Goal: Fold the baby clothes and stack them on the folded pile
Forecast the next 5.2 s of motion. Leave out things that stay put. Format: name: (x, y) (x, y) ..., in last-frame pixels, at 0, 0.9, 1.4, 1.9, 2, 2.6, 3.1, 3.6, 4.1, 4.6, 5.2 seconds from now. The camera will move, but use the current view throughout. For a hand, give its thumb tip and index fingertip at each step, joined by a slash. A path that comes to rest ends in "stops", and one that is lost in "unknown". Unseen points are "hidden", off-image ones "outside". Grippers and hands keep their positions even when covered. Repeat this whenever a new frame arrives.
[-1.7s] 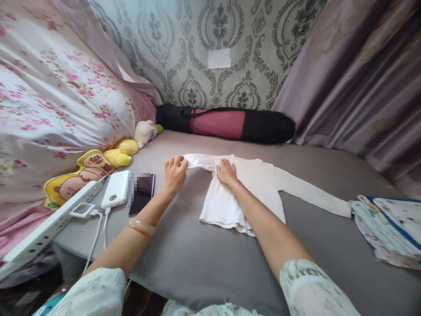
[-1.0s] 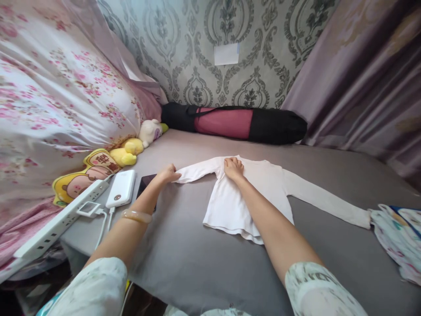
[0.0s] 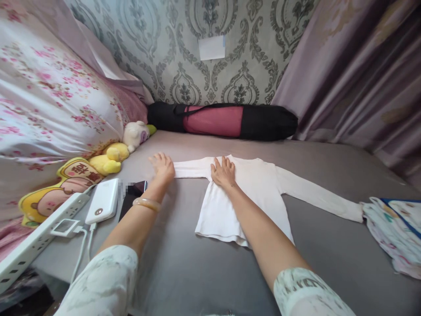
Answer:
left hand: (169, 164)/(169, 159) (175, 166)/(173, 160) (179, 168)/(175, 164) (199, 213)/(190, 222) (203, 215)/(194, 224) (208, 217)/(201, 204) (200, 220)/(202, 210) (207, 176)/(202, 181) (209, 178)/(201, 177) (208, 179)/(206, 181) (206, 176)/(204, 177)
right hand: (213, 165)/(215, 159) (215, 166)/(216, 159) (240, 164)/(238, 157) (292, 226)/(296, 240) (288, 233)/(296, 246) (289, 237)/(292, 232) (294, 244)/(287, 237) (251, 188)/(252, 177) (232, 243)/(225, 217) (234, 181)/(229, 175) (213, 204)/(214, 187)

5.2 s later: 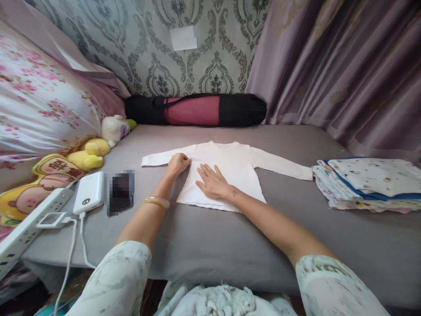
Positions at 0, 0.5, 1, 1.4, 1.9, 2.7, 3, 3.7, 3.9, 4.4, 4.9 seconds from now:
left hand: (190, 161)/(188, 162) (196, 160)/(197, 159) (239, 171)/(242, 169) (250, 171)/(249, 165) (264, 195)/(256, 180) (244, 182)/(245, 174) (235, 171)/(235, 167) (236, 171)/(235, 165) (236, 171)/(235, 165) (240, 160)/(239, 160) (257, 160)/(251, 151)
right hand: (197, 182)/(198, 169) (185, 231)/(173, 228) (259, 167)/(255, 166) (260, 165)/(256, 166) (262, 165)/(255, 165) (296, 161)/(288, 157) (292, 167)/(291, 165) (283, 158)/(285, 159) (278, 148)/(281, 149) (282, 138)/(286, 136) (309, 141)/(312, 138)

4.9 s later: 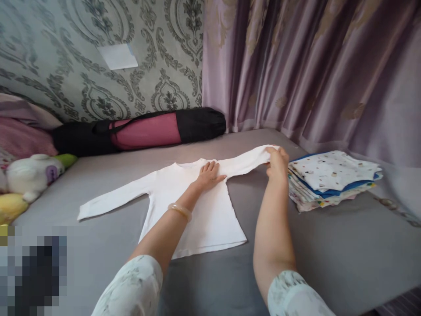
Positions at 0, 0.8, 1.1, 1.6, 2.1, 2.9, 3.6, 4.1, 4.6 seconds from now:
left hand: (225, 175)/(219, 164) (231, 182)/(220, 163) (222, 179)/(215, 161) (174, 166)/(178, 171) (180, 173)/(183, 168) (169, 177)/(175, 173) (174, 177)/(176, 172) (174, 177)/(176, 175) (172, 178)/(174, 175)
right hand: (266, 148)/(267, 144) (235, 145)/(237, 142) (230, 146)/(232, 143) (188, 163)/(189, 161) (231, 144)/(221, 149) (206, 170)/(212, 161) (200, 171)/(205, 162) (199, 170)/(205, 161) (194, 170)/(200, 161)

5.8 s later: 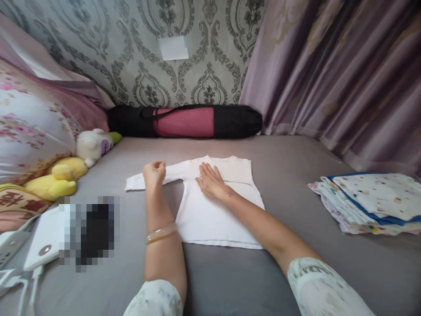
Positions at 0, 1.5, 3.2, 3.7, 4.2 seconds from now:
left hand: (164, 163)/(166, 164) (138, 168)/(134, 164) (185, 152)/(186, 151) (193, 177)/(194, 162) (199, 166)/(201, 158)
right hand: (197, 178)/(200, 166) (187, 171)/(187, 170) (226, 158)/(223, 159) (231, 169)/(230, 157) (235, 167)/(232, 154)

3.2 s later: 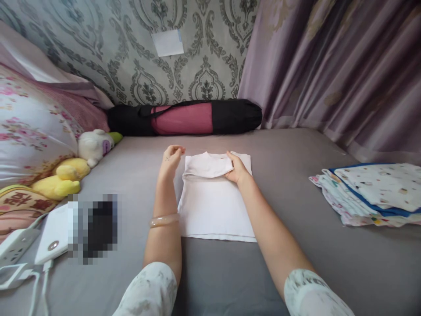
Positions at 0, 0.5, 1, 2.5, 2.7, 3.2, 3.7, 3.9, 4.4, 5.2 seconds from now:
left hand: (182, 149)/(184, 148) (192, 173)/(194, 159) (198, 163)/(199, 154) (206, 164)/(198, 159) (206, 163)/(199, 159) (201, 163)/(194, 159) (200, 162)/(195, 159) (196, 163)/(192, 159) (199, 178)/(196, 168) (213, 164)/(209, 156)
right hand: (224, 154)/(221, 154) (230, 164)/(229, 153) (234, 162)/(231, 150) (221, 167)/(225, 158) (221, 166)/(225, 158) (229, 164)/(235, 157) (229, 164)/(233, 157) (232, 165)/(234, 157) (236, 178)/(235, 167) (226, 162)/(230, 154)

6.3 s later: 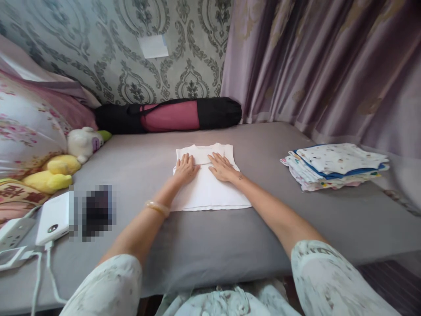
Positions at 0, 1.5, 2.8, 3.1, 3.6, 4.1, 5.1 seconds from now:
white long-sleeved baby shirt: (207, 176) (206, 178) (210, 180) (209, 173) (209, 168) stops
left hand: (198, 166)/(192, 157) (173, 204)/(180, 201) (173, 189)/(173, 190) (178, 168)/(178, 169) (179, 157)/(180, 156) (180, 156)/(179, 156) (178, 163)/(172, 164)
right hand: (211, 168)/(209, 157) (251, 202)/(240, 197) (258, 185)/(249, 187) (246, 164)/(241, 162) (239, 156)/(238, 154) (238, 156)/(236, 153) (241, 155)/(239, 160)

